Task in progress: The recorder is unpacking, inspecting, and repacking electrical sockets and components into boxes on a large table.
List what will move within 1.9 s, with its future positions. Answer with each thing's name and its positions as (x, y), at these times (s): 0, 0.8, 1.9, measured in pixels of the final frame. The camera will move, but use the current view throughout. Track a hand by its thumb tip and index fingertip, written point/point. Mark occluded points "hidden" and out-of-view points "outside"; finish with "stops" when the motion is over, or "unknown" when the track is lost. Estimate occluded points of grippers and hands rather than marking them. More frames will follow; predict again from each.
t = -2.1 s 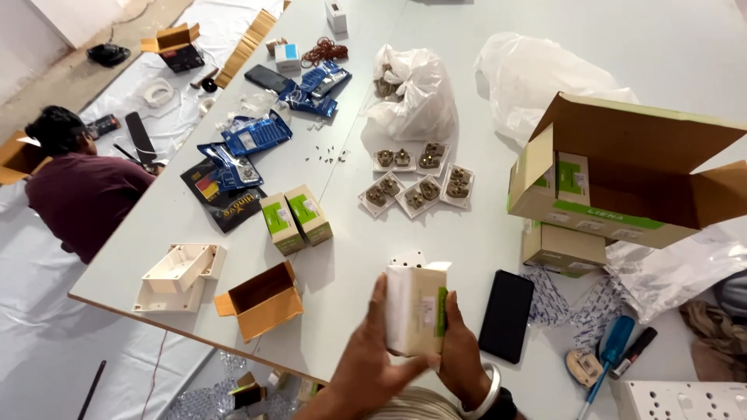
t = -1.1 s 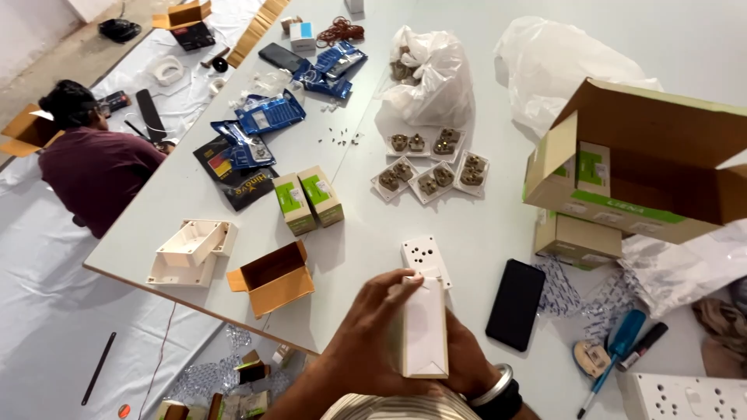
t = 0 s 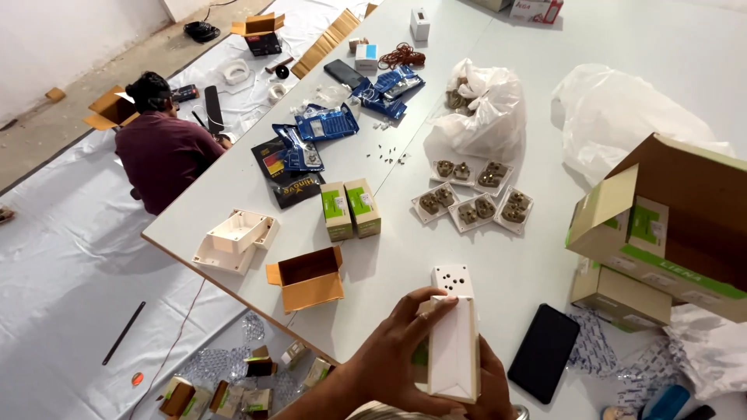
left hand: (454, 415)/(451, 300) (436, 393)/(457, 309) (442, 379)/(440, 310)

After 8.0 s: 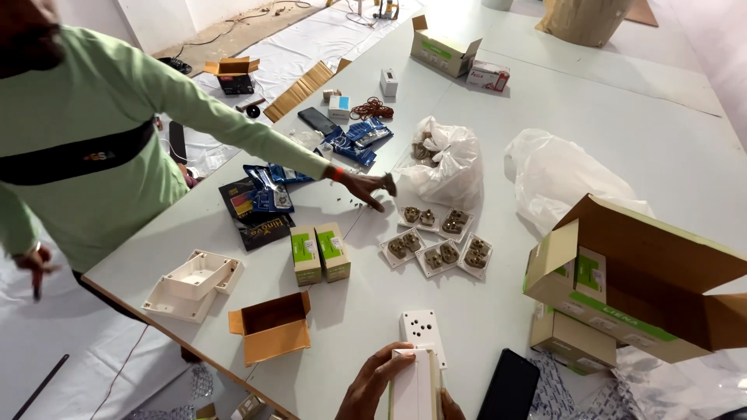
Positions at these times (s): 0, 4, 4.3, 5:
small beige and green cardboard box: (413, 387) (394, 345) (386, 346) (342, 362)
left hand: (411, 396)/(410, 357) (357, 330)/(381, 327) (333, 317)/(374, 310) (276, 337)/(328, 324)

